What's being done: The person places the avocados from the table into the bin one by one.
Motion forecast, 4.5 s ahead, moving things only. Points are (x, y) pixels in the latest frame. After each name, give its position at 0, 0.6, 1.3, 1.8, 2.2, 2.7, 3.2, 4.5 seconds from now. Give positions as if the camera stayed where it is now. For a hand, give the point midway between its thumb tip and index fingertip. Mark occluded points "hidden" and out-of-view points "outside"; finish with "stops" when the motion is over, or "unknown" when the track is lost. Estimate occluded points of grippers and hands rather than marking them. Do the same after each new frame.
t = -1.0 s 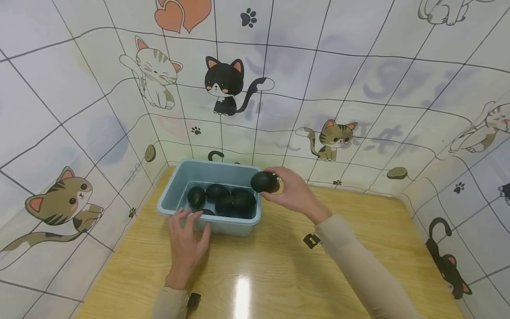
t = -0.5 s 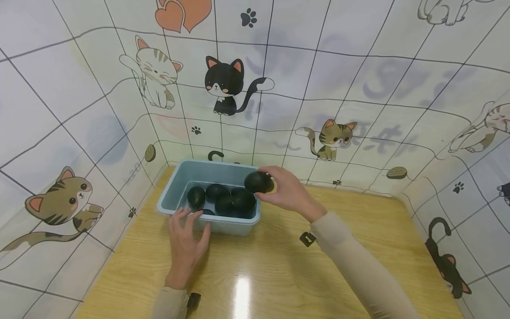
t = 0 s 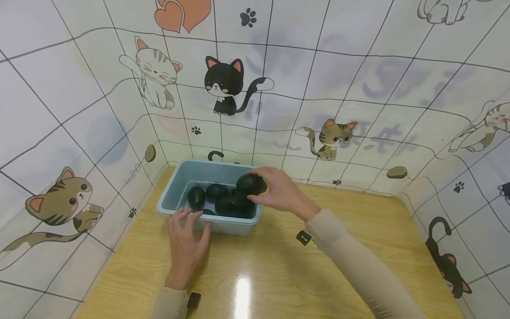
dark green avocado: (251, 185) (246, 183) (218, 213) stops
right hand: (252, 185) (246, 183) (252, 176) (258, 179) (265, 180) (270, 184) (275, 186) (344, 209)

